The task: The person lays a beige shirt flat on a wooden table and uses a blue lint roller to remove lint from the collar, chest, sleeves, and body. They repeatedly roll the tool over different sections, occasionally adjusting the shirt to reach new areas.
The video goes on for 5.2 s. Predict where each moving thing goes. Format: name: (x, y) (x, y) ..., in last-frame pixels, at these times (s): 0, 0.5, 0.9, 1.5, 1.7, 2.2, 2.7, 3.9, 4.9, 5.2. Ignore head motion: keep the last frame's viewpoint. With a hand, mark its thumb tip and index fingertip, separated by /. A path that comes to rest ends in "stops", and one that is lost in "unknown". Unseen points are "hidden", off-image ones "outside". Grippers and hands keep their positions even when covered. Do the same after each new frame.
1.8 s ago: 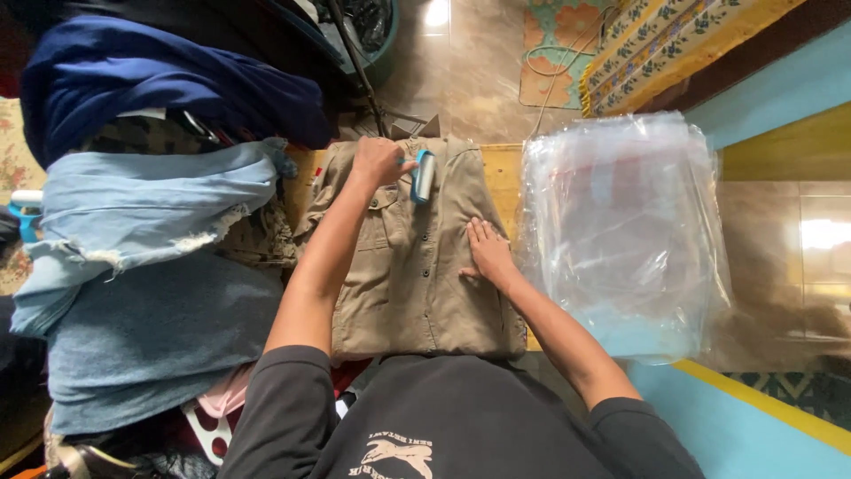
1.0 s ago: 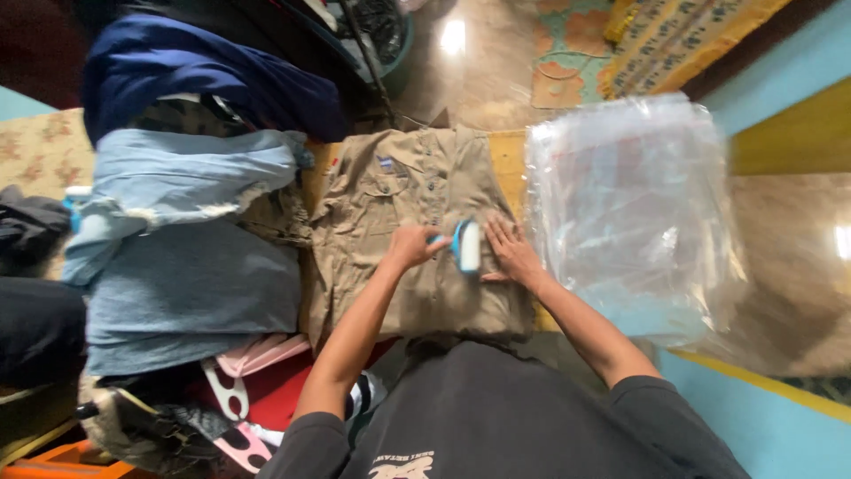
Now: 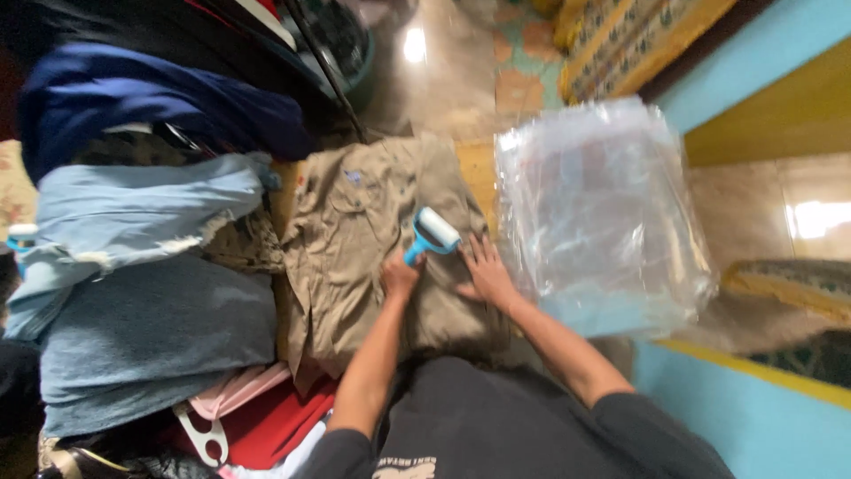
blue lint roller: (431, 234) (436, 257) (412, 277) (450, 298) (431, 301) (391, 243) (399, 240) (383, 193) (398, 203) (398, 203)
beige button-up shirt: (392, 253) (384, 251) (384, 251) (384, 251) (384, 251) (386, 260) (395, 258) (414, 251) (416, 260) (426, 258)
left hand: (423, 254)/(408, 260) (414, 255)/(404, 264) (407, 292)/(385, 297) (446, 314)/(425, 310) (427, 315)/(409, 312) (387, 274)/(373, 278) (384, 268)/(373, 264) (382, 219)/(376, 226) (318, 280)/(306, 264) (371, 281)/(368, 280)
right hand: (458, 291)/(458, 246) (467, 316)/(457, 259) (471, 328)/(467, 269) (482, 333)/(475, 280) (482, 337)/(476, 279) (459, 273)/(459, 260) (473, 298)/(478, 300) (445, 254)/(458, 253) (360, 232)/(371, 233) (323, 245)/(342, 230)

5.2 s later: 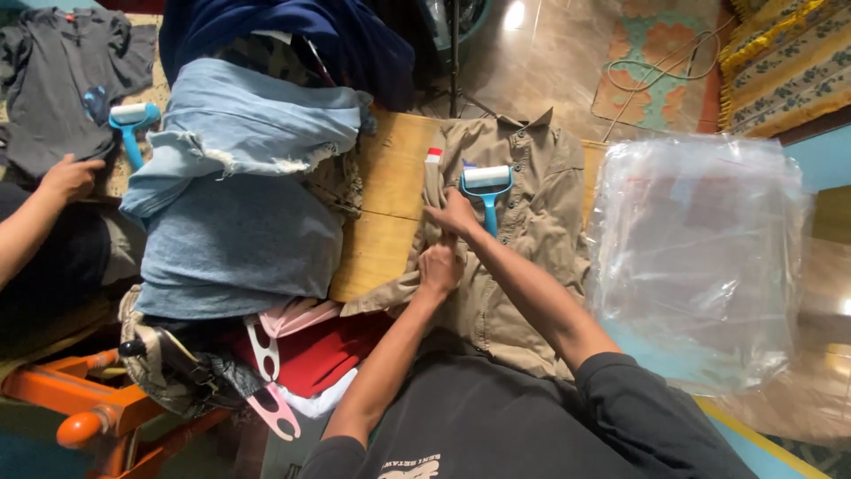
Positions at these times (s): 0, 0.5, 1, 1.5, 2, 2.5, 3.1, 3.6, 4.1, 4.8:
beige button-up shirt: (499, 246) (512, 241) (508, 239) (503, 242) (500, 236) (503, 261) (501, 262) (499, 273) (495, 268) (499, 237)
left hand: (457, 257)/(453, 254) (444, 279)/(415, 257) (463, 285)/(451, 282) (442, 195)/(443, 205) (426, 195)/(425, 192) (443, 260)/(431, 266) (419, 282)/(421, 282) (427, 279)/(420, 264) (414, 304)/(408, 300) (451, 214)/(445, 192)
right hand: (421, 208)/(439, 197) (460, 202)/(471, 226) (450, 197)/(453, 200) (459, 190)/(448, 186) (459, 188)/(448, 185) (465, 223)/(455, 220) (447, 244)/(441, 247) (438, 304)/(440, 295) (440, 338)/(446, 345) (485, 242)/(505, 233)

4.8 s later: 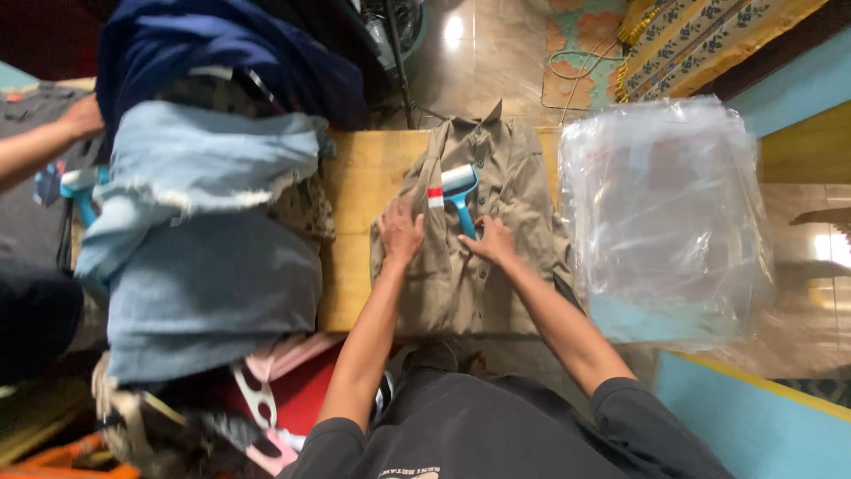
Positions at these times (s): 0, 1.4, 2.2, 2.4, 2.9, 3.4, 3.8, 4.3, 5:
blue lint roller: (459, 189) (421, 217) (421, 199) (388, 206) (422, 193) (410, 253) (411, 218) (439, 242) (395, 233)
left hand: (422, 216)/(411, 196) (424, 225)/(416, 236) (419, 208)/(412, 202) (381, 209)/(375, 205) (417, 198)/(408, 193) (406, 259)/(400, 262) (423, 233)/(410, 241) (440, 244)/(431, 241) (394, 245)/(390, 252)
right hand: (460, 237)/(478, 225) (434, 285)/(421, 266) (456, 290)/(438, 263) (457, 292)/(436, 260) (457, 295)/(436, 258) (484, 240)/(477, 238) (500, 218)/(534, 192) (514, 243)/(522, 209) (483, 238)/(480, 215)

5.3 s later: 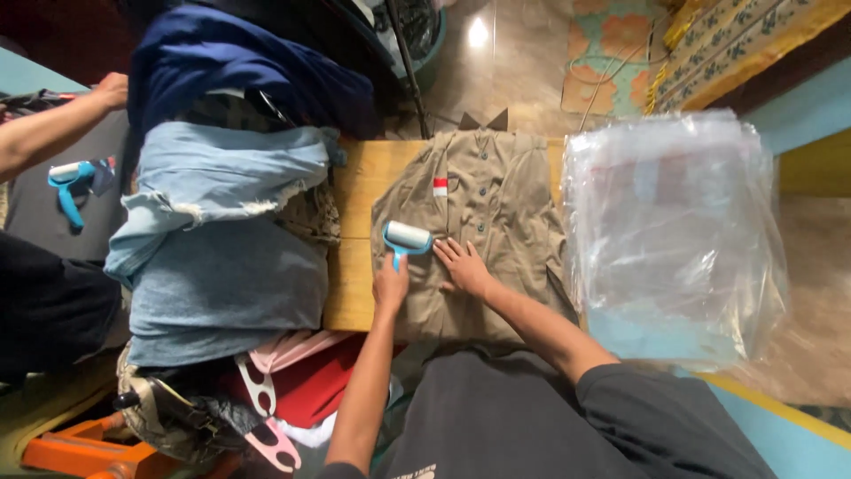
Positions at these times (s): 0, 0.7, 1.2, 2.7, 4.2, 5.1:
blue lint roller: (406, 242) (410, 232) (411, 226) (483, 332) (611, 168) (663, 217)
left hand: (404, 255)/(399, 257) (412, 250)/(403, 252) (409, 243)/(403, 241) (472, 335)/(460, 331) (494, 239)/(491, 219) (398, 244)/(379, 222)
right hand: (443, 288)/(434, 248) (444, 259)/(445, 224) (436, 273)/(440, 231) (517, 328)/(510, 303) (601, 200)/(619, 199) (528, 221)/(550, 216)

